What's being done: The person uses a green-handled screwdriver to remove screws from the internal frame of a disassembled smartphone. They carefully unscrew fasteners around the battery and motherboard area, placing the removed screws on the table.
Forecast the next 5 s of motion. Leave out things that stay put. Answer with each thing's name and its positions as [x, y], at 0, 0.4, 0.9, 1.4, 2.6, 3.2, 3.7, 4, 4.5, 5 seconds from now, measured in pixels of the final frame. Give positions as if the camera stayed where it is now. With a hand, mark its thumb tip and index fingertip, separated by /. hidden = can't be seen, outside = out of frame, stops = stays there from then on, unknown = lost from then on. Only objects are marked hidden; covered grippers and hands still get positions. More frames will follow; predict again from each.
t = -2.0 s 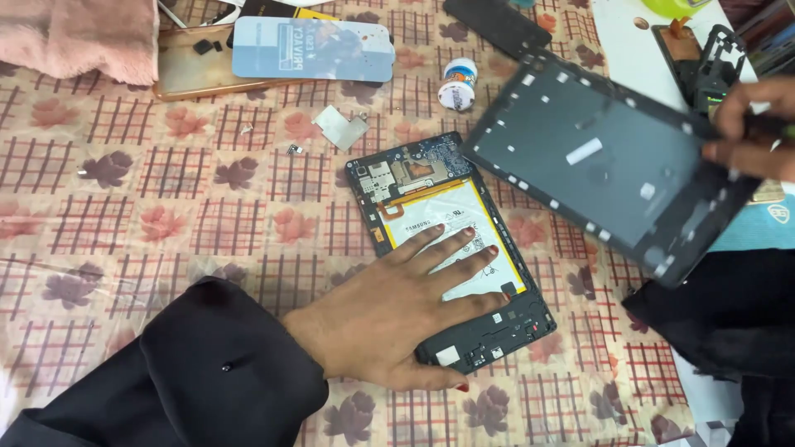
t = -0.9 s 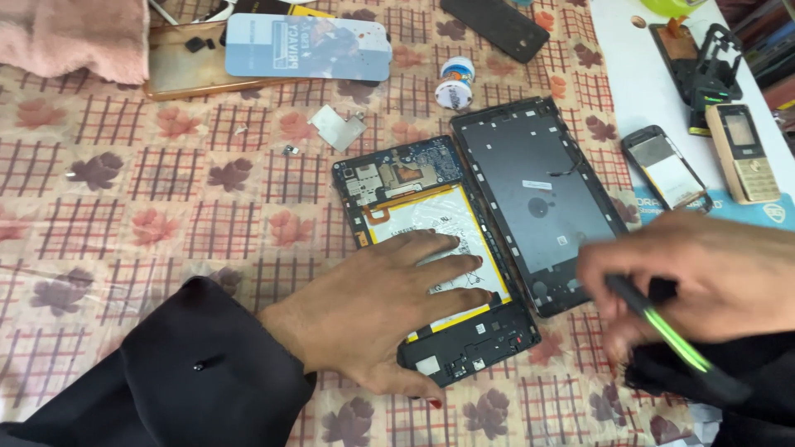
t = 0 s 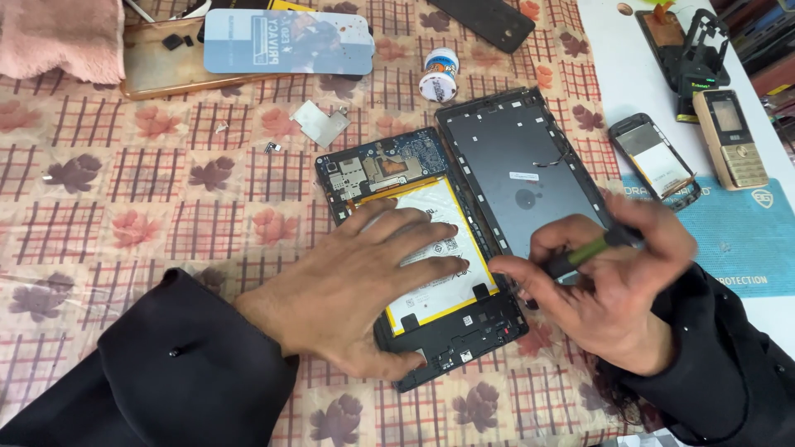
green-handled screwdriver: [581, 255] [582, 253] [590, 267] [590, 272] [571, 289] [575, 284] [572, 286] [580, 280] [573, 289] [574, 271]
left hand: [408, 365]/[455, 264] [416, 331]/[449, 253] stops
right hand: [516, 251]/[589, 223] [545, 255]/[597, 211] [559, 261]/[597, 262] [541, 280]/[601, 261] [562, 324]/[596, 275] [576, 306]/[616, 268] [574, 308]/[624, 257] [568, 298]/[641, 243] [572, 303]/[629, 265] [568, 314]/[637, 241]

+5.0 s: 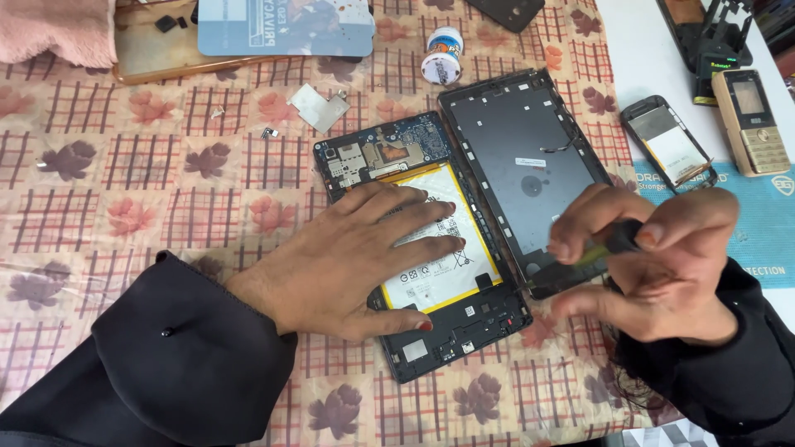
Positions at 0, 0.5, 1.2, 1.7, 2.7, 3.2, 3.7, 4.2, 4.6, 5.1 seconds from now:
green-handled screwdriver: [580, 260] [583, 265] [588, 244] [596, 187] [641, 171] [580, 265] [556, 272] [559, 275] [560, 296] [568, 294]
left hand: [419, 321]/[453, 242] [415, 319]/[451, 241] [416, 318]/[450, 241] [416, 318]/[450, 241] [423, 345]/[449, 241] [408, 362]/[450, 239] stops
right hand: [573, 305]/[648, 228] [590, 281]/[654, 226] [588, 271]/[665, 207] [587, 198]/[666, 146] [603, 182]/[600, 180] [555, 290]/[573, 208] [547, 304]/[588, 232] [551, 308]/[587, 235] [556, 324]/[592, 277] [577, 314]/[601, 275]

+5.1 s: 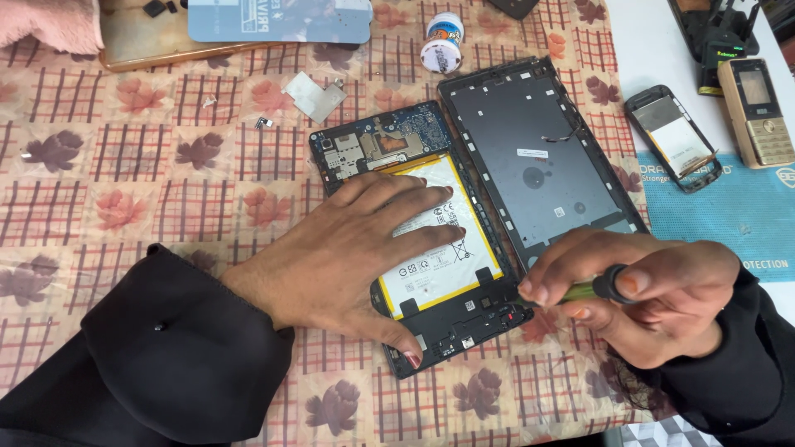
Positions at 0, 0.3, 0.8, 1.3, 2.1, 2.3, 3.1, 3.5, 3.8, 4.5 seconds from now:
green-handled screwdriver: [574, 292] [562, 293] [560, 288] [578, 288] [576, 283] [569, 277] [576, 284] [572, 279] [568, 277] [579, 273]
left hand: [411, 360]/[453, 233] [406, 359]/[448, 233] [408, 359]/[450, 232] [408, 361]/[449, 233] [421, 339]/[450, 234] [423, 332]/[450, 233] [418, 323]/[448, 230] stops
right hand: [582, 312]/[610, 273] [553, 307]/[605, 271] [555, 304]/[590, 266] [584, 318]/[637, 261] [580, 325]/[633, 254] [581, 296]/[617, 247] [579, 315]/[625, 256] [579, 300]/[619, 252] [571, 302]/[621, 247] [573, 300]/[641, 234]

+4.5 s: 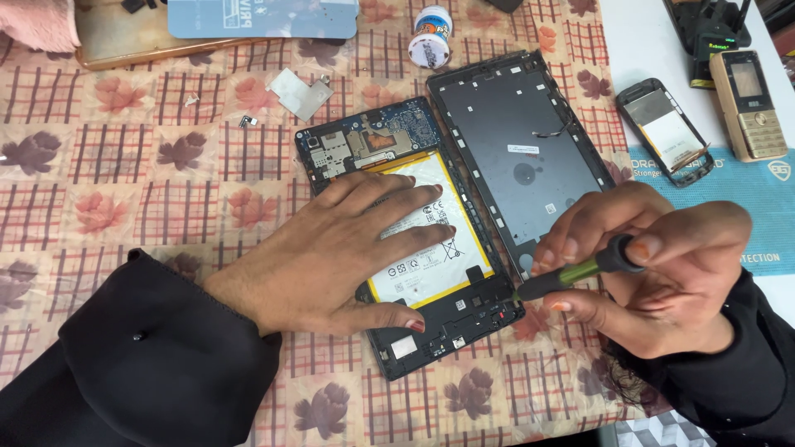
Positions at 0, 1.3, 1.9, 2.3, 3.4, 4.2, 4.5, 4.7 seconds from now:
green-handled screwdriver: [574, 273] [572, 268] [588, 251] [590, 180] [616, 158] [558, 263] [569, 261] [568, 270]
right hand: [569, 300]/[637, 234] [575, 290]/[636, 230] [588, 263]/[674, 206] [587, 190]/[642, 134] [568, 195]/[560, 181] [533, 320]/[601, 170] [537, 299]/[613, 217] [540, 305]/[606, 228]

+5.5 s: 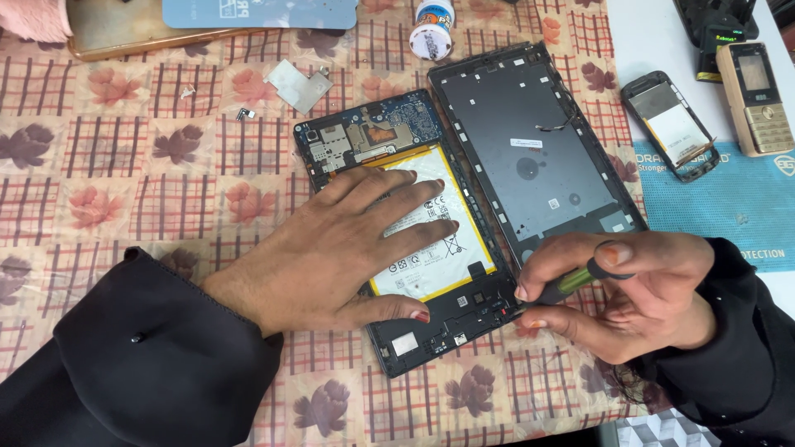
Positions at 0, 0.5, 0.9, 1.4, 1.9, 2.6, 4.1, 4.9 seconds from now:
green-handled screwdriver: [569, 284] [569, 293] [585, 324] [593, 313] [603, 316] [590, 305] [613, 301] [599, 207]
left hand: [421, 317]/[445, 226] [421, 319]/[447, 227] [420, 319]/[446, 227] [427, 333]/[447, 227] [422, 319]/[452, 227] stops
right hand: [539, 320]/[582, 239] [533, 328]/[591, 253] [597, 366]/[643, 333] [578, 337]/[652, 296] [612, 335]/[652, 294] [600, 347]/[652, 290] [597, 321]/[622, 295] [592, 211]/[663, 155]

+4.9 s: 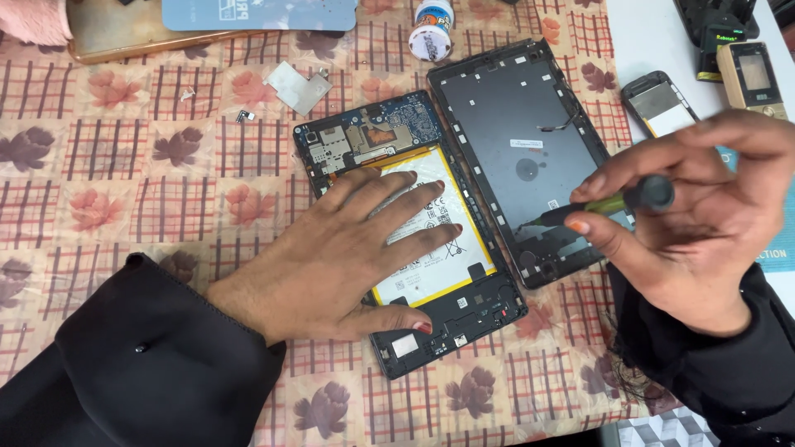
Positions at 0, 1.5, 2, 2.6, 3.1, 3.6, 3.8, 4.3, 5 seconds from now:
green-handled screwdriver: [599, 206] [638, 170] [600, 299] [541, 317] [544, 323] [538, 352] [544, 350] [550, 361] [550, 372]
right hand: [592, 210]/[663, 154] [610, 181]/[601, 175] [576, 346]/[534, 310] [591, 297]/[525, 305] [511, 365]/[568, 288] [543, 360]/[521, 351] [532, 392]/[597, 353] [535, 388]/[583, 380] [586, 404]/[609, 386]

